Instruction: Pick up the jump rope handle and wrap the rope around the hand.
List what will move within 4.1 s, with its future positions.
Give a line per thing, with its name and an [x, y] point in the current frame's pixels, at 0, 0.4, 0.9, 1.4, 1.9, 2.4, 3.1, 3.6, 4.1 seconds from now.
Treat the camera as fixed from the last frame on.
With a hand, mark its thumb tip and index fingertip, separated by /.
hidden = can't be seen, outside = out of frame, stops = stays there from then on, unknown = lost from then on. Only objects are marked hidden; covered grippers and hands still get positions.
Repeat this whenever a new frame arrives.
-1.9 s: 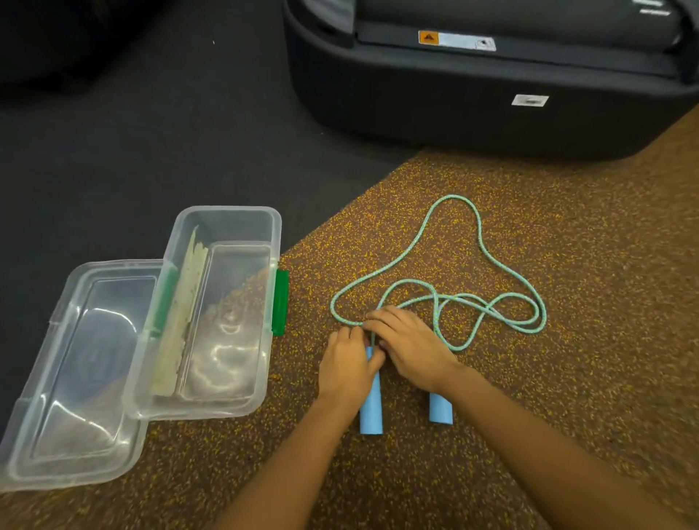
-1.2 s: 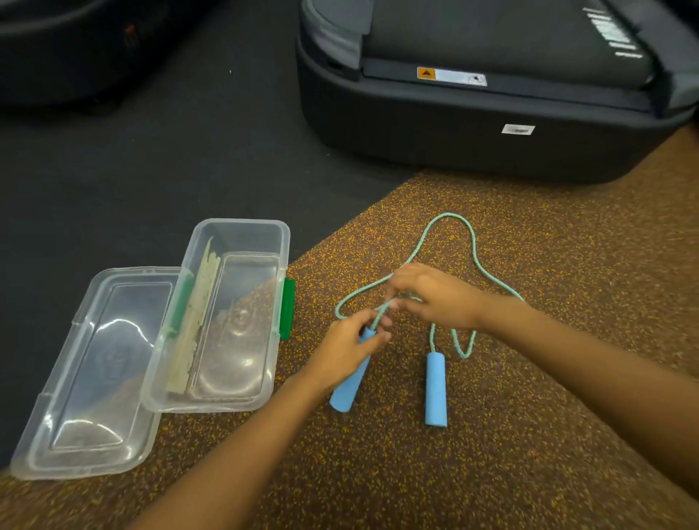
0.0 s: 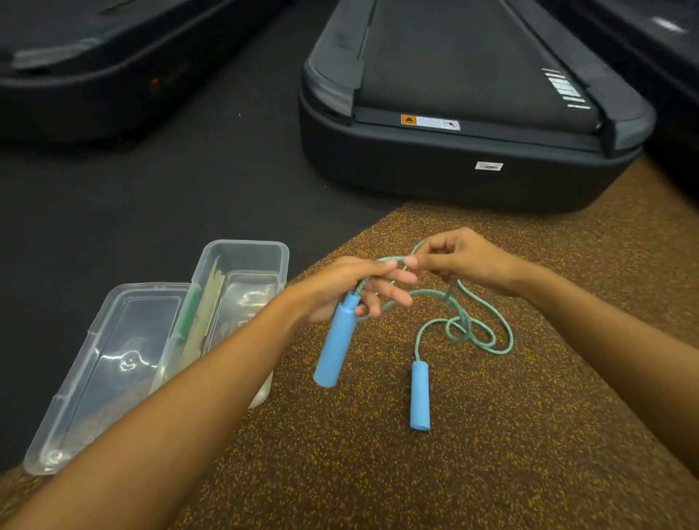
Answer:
green jump rope with blue handles: [410, 311] [411, 312] [411, 318] [401, 312] [410, 320] [409, 323] [395, 322] [398, 323] [399, 317]
left hand: [396, 264]/[415, 281] [378, 252]/[400, 282] [394, 259]/[413, 271] [362, 205]/[395, 212] [390, 229]/[417, 282] [391, 232]/[419, 327] [361, 219]/[427, 275] [316, 198]/[402, 244] [319, 200]/[391, 248]
right hand: [406, 263]/[414, 274] [446, 286]/[433, 290] [403, 272]/[403, 286] [386, 307]/[398, 325] [383, 293]/[396, 291] [383, 269]/[395, 273] [391, 266]/[373, 273] [383, 311]/[378, 321] [391, 301]/[383, 305]

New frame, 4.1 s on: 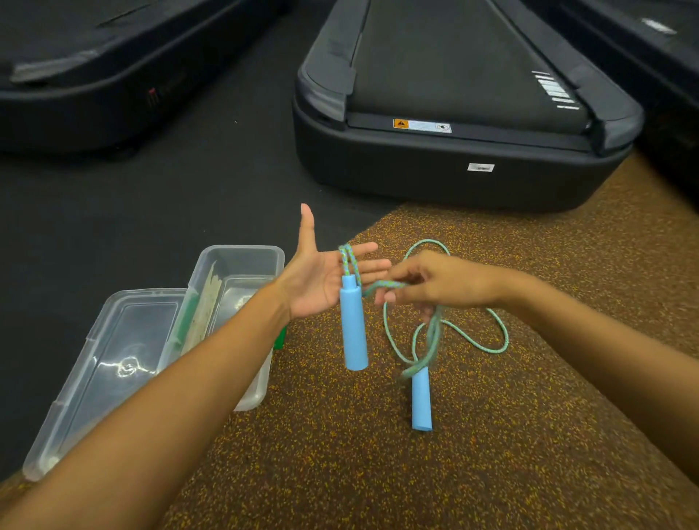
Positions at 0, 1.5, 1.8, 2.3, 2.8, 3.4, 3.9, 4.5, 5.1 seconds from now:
green jump rope with blue handles: [391, 317] [381, 303] [366, 305] [377, 306] [371, 316] [367, 282] [355, 285] [373, 309] [363, 272]
left hand: [310, 203]/[383, 250] [282, 187]/[374, 216] [277, 193]/[358, 219] [334, 213]/[393, 280] [342, 218]/[409, 311] [281, 189]/[381, 226] [280, 190]/[361, 233] [345, 212]/[411, 298] [301, 174]/[407, 233]
right hand: [381, 301]/[374, 305] [380, 347]/[375, 337] [364, 323]/[378, 326] [365, 274]/[368, 274] [381, 276]/[374, 275] [370, 303]/[373, 318] [359, 300]/[365, 299] [365, 281]/[364, 261] [381, 250]/[370, 264]

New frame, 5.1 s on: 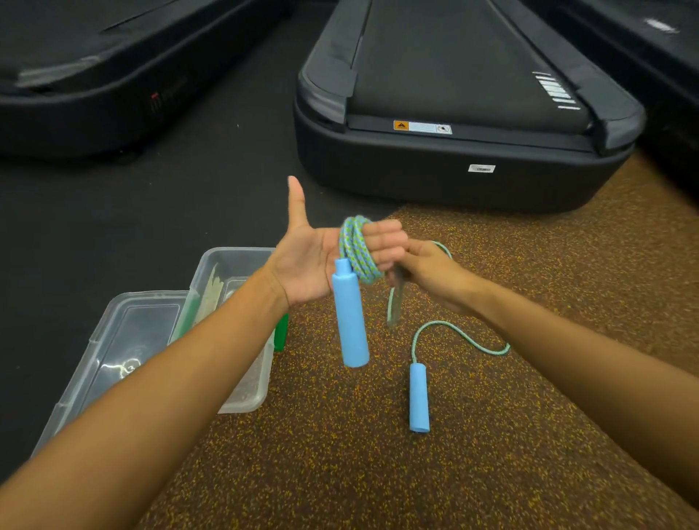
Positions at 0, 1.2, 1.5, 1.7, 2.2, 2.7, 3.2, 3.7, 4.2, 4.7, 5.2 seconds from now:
green jump rope with blue handles: [363, 273] [373, 310] [376, 304] [368, 286] [343, 247] [352, 281] [370, 312] [369, 289] [350, 249] [352, 277] [367, 309]
left hand: [300, 176]/[406, 234] [358, 213]/[412, 306] [351, 204]/[422, 301] [328, 186]/[419, 269] [271, 166]/[375, 208] [321, 192]/[392, 270] [359, 211]/[412, 316] [338, 193]/[421, 275] [281, 170]/[386, 210] [316, 190]/[388, 260] [355, 214]/[412, 315]
right hand: [381, 251]/[370, 265] [361, 270]/[375, 267] [373, 239]/[384, 258] [390, 244]/[397, 272] [359, 312]/[362, 330] [365, 291]/[375, 287] [369, 269]/[367, 257] [381, 247]/[384, 254] [373, 294]/[368, 304] [367, 300]/[373, 299] [374, 263]/[371, 255]

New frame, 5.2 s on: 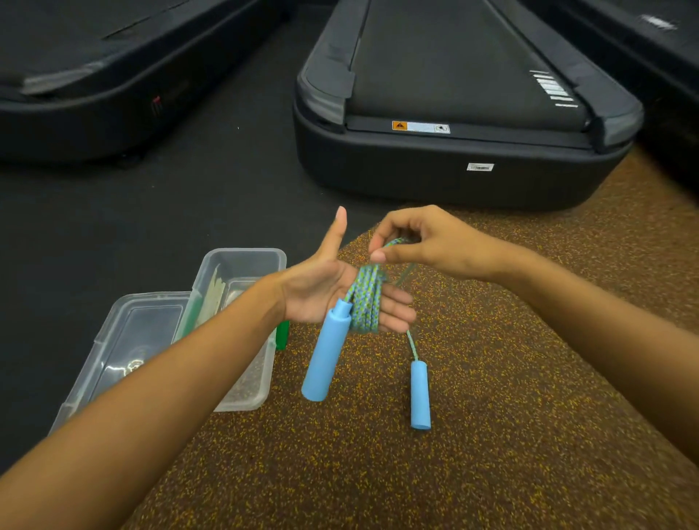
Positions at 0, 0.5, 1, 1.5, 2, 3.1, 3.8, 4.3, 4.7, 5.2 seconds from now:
green jump rope with blue handles: [366, 306] [367, 281] [362, 264] [352, 252] [355, 275] [367, 275] [343, 248] [355, 285] [364, 301] [364, 305]
left hand: [353, 212]/[410, 312] [324, 186]/[416, 257] [304, 182]/[401, 229] [286, 182]/[374, 211] [320, 190]/[391, 259] [316, 180]/[417, 245] [281, 175]/[362, 215] [341, 198]/[387, 284] [350, 215]/[396, 303] [355, 209]/[413, 317]
right hand: [372, 260]/[369, 252] [380, 237]/[374, 254] [373, 267]/[366, 280] [365, 292]/[369, 303] [360, 277]/[376, 283] [385, 254]/[371, 253] [360, 314]/[365, 311] [380, 275]/[370, 268] [395, 259]/[375, 260] [397, 256]/[377, 259]

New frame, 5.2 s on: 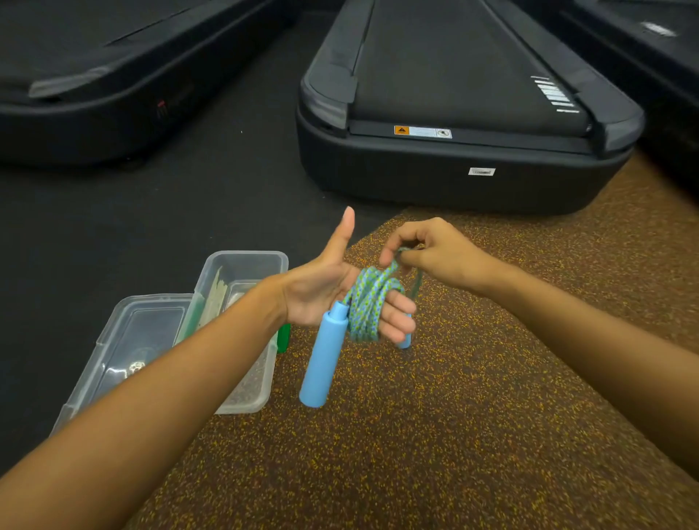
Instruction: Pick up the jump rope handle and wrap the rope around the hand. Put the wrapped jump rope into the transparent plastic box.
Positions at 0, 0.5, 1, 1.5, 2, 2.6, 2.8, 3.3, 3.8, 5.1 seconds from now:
green jump rope with blue handles: [366, 308] [351, 262] [326, 240] [346, 271] [366, 306] [363, 304] [360, 304] [354, 299] [370, 291] [238, 328]
left hand: [358, 213]/[414, 320] [286, 186]/[385, 224] [252, 178]/[346, 196] [306, 197]/[378, 256] [358, 222]/[397, 311] [354, 213]/[363, 289] [345, 213]/[355, 284] [345, 215]/[345, 279] [380, 228]/[370, 269] [235, 309]/[243, 312]
right hand: [399, 259]/[379, 262] [370, 287]/[367, 298] [370, 325]/[367, 327] [369, 280]/[357, 276] [388, 274]/[369, 271] [380, 266]/[373, 261] [374, 266]/[355, 261] [360, 278]/[343, 277] [370, 268]/[361, 273] [247, 312]/[241, 312]

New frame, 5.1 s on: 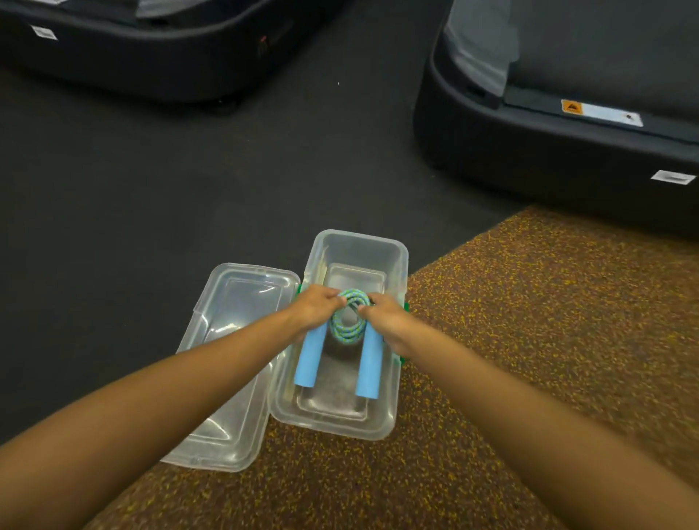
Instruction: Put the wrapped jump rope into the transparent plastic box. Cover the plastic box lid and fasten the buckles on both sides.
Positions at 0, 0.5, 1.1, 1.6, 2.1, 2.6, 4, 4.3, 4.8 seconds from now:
transparent plastic box lid: [229, 361] [229, 361] [229, 361] [229, 361] [207, 370] [191, 363] [384, 127] [380, 199] [351, 284]
left hand: [345, 302]/[351, 306] [337, 321]/[336, 313] [333, 310]/[333, 303] [218, 272]/[223, 256] [183, 348]/[187, 327] [158, 338]/[177, 325] [313, 148]/[312, 146] [315, 213]/[318, 204] [306, 261]/[302, 241]
right hand: [358, 308]/[348, 305] [356, 322]/[361, 312] [353, 320]/[363, 290] [254, 292]/[262, 247] [236, 335]/[272, 302] [222, 338]/[257, 292] [434, 182]/[431, 162] [445, 221]/[440, 201] [407, 273]/[408, 252]

